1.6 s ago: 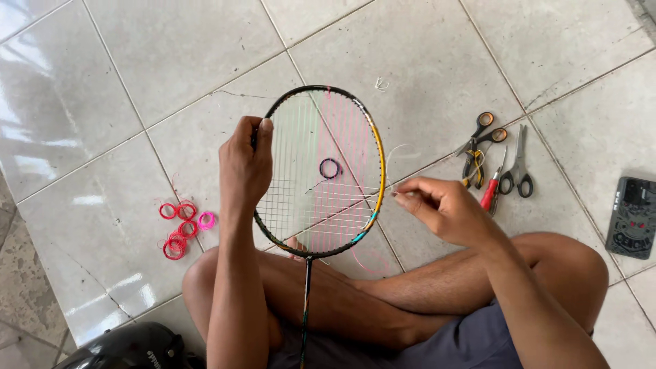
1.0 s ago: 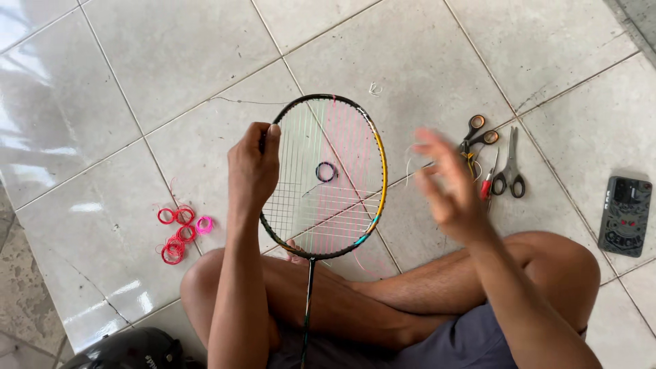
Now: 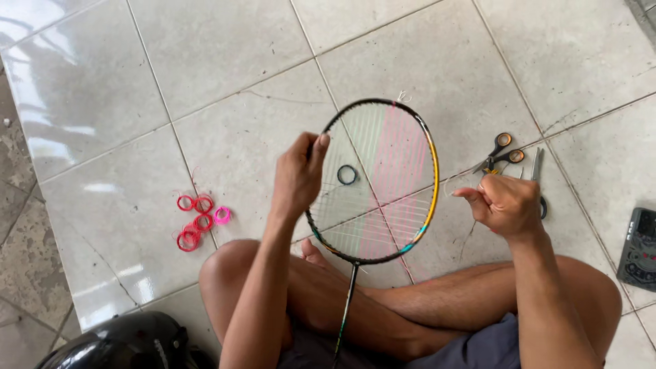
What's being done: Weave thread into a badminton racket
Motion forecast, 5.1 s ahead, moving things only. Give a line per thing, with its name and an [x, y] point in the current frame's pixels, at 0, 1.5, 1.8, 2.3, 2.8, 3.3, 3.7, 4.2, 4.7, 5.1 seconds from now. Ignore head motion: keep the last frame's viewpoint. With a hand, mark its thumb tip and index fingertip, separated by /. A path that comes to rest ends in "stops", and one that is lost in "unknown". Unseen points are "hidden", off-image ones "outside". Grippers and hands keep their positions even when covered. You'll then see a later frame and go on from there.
black and yellow badminton racket: [372, 184] [432, 188] [435, 169] [403, 143] [453, 175] [417, 153] [428, 167] [414, 156] [421, 163] [418, 157]
white racket string: [449, 188] [477, 185] [481, 180] [468, 179] [408, 194] [502, 160] [414, 200] [473, 177] [448, 186] [437, 218]
left hand: [328, 138]/[324, 156] [389, 228]/[418, 205] [393, 201]/[393, 188] [367, 174]/[365, 142] [431, 213]/[434, 199] [385, 185]/[387, 186] [406, 199]/[413, 181] [379, 174]/[391, 164] [402, 194]/[398, 206] [389, 185]/[395, 165]
right hand: [454, 190]/[497, 208] [531, 164]/[527, 209] [549, 153]/[519, 183] [500, 165]/[495, 164] [418, 193]/[411, 188] [510, 163]/[508, 157] [420, 202]/[413, 201] [500, 151]/[499, 145] [454, 173]/[448, 170] [442, 184]/[442, 182]

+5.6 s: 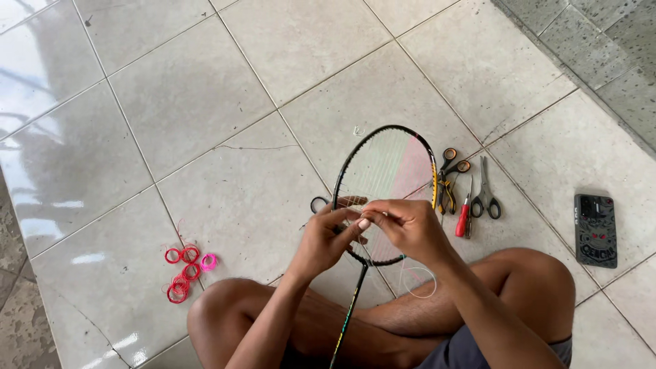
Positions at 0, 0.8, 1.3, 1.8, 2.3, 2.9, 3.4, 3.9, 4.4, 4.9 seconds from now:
black and yellow badminton racket: [385, 195] [353, 178] [355, 179] [361, 183] [365, 197] [374, 221] [381, 237] [387, 241] [390, 244] [394, 250]
white racket string: [410, 273] [421, 227] [420, 219] [423, 228] [422, 234] [414, 233] [424, 234] [429, 235] [424, 238] [429, 248]
left hand: [372, 223]/[372, 210] [317, 198]/[290, 168] [318, 198]/[292, 171] [326, 204]/[299, 173] [344, 225]/[314, 187] [353, 258]/[321, 235] [356, 278]/[335, 211] [359, 281]/[344, 216] [366, 286]/[354, 222] [367, 287]/[362, 224]
right hand: [369, 211]/[366, 208] [427, 194]/[424, 193] [427, 195]/[427, 200] [424, 202]/[420, 187] [405, 206]/[406, 186] [411, 204]/[406, 177] [415, 198]/[408, 173] [411, 197]/[401, 171] [406, 195]/[394, 169] [401, 200]/[392, 176]

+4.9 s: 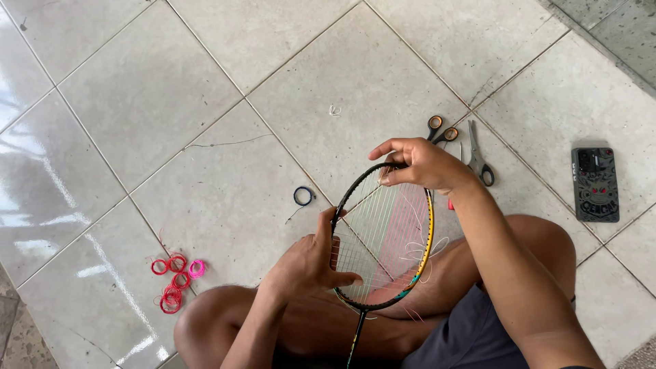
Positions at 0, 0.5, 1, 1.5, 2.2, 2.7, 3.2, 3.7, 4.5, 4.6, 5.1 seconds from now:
black and yellow badminton racket: [381, 238] [385, 241] [387, 244] [385, 250] [390, 217] [394, 210] [393, 210] [350, 206] [301, 210] stops
white racket string: [418, 232] [418, 239] [416, 243] [420, 249] [421, 236] [355, 205] [356, 205] [367, 219] [363, 223] [360, 226] [370, 206]
left hand: [357, 281]/[344, 215] [360, 282]/[349, 218] [364, 283]/[353, 220] [363, 215]/[364, 201] [356, 222]/[353, 197] [352, 220]/[351, 196] [357, 228]/[354, 199] [323, 189]/[335, 172] [248, 165]/[249, 185] stops
right hand: [383, 183]/[371, 158] [381, 186]/[369, 165] [375, 192]/[365, 176] [370, 207]/[354, 188] [367, 166]/[370, 166] [357, 190]/[358, 188] [359, 196]/[360, 198] [358, 213]/[357, 209] [366, 224]/[362, 210] [367, 224]/[360, 224] [381, 200]/[378, 202]

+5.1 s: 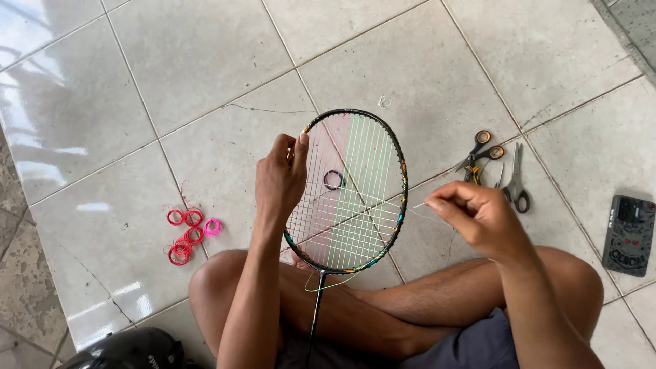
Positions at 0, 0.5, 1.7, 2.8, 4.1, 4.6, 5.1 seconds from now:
black and yellow badminton racket: [343, 194] [345, 193] [347, 195] [360, 200] [391, 227] [388, 229] [395, 238]
white racket string: [418, 206] [421, 213] [422, 215] [425, 219] [442, 224] [435, 221] [433, 222]
left hand: [304, 137]/[297, 158] [304, 135]/[302, 154] [307, 136]/[305, 154] [328, 150]/[322, 153] [382, 208]/[363, 166] [385, 208]/[364, 168] [391, 219]/[375, 176]
right hand: [432, 202]/[426, 204] [425, 198]/[425, 204] [426, 199]/[426, 202] [406, 203]/[404, 188] [437, 200]/[429, 174] [423, 197]/[420, 170] [421, 196]/[417, 170]

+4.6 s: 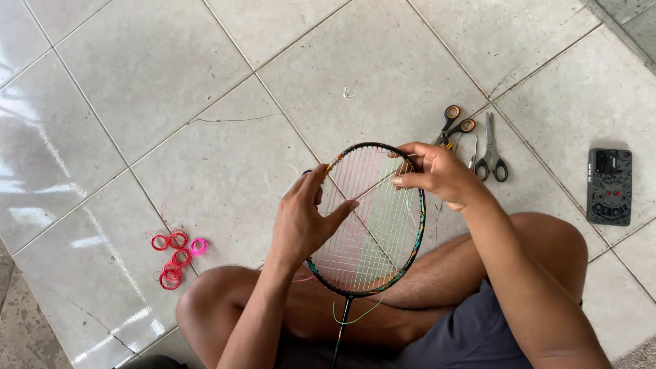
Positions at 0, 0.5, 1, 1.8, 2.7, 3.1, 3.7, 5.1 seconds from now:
black and yellow badminton racket: [364, 221] [372, 229] [379, 232] [388, 239] [390, 241] [387, 245] [392, 249] [410, 213]
white racket string: [410, 205] [409, 207] [415, 208] [413, 210] [403, 208] [388, 206] [393, 207] [369, 186]
left hand: [354, 202]/[328, 165] [364, 211]/[341, 170] [371, 217]/[352, 175] [380, 221]/[362, 180] [370, 202]/[374, 191] [367, 196]/[369, 195] [376, 204]/[381, 191] [372, 219]/[371, 196]
right hand: [395, 184]/[389, 156] [393, 183]/[386, 156] [395, 183]/[388, 153] [389, 184]/[380, 161] [380, 202]/[362, 180] [370, 208]/[357, 189] [386, 201]/[366, 178] [389, 159]/[395, 160]

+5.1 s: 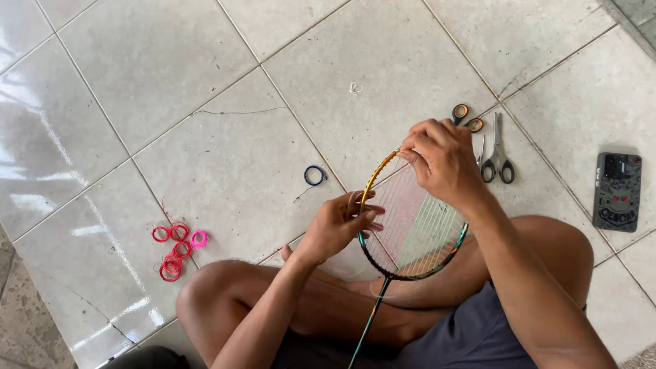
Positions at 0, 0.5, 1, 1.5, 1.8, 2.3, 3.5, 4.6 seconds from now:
black and yellow badminton racket: [415, 213] [420, 208] [425, 207] [426, 208] [426, 208] [410, 210] [327, 195] [320, 194]
white racket string: [374, 184] [367, 194] [362, 194] [363, 197] [363, 198] [363, 209] [408, 187] [385, 202]
left hand: [376, 218]/[376, 195] [381, 215]/[378, 179] [381, 217]/[381, 180] [382, 220]/[382, 183] [382, 221]/[383, 184] [382, 228]/[384, 185] [278, 141]/[273, 162] [270, 139]/[266, 160]
right hand: [396, 158]/[403, 159] [397, 175]/[395, 175] [388, 182]/[385, 182] [391, 183]/[390, 187] [389, 185]/[390, 188] [388, 187]/[381, 186] [478, 138]/[476, 137] [385, 198]/[380, 205]

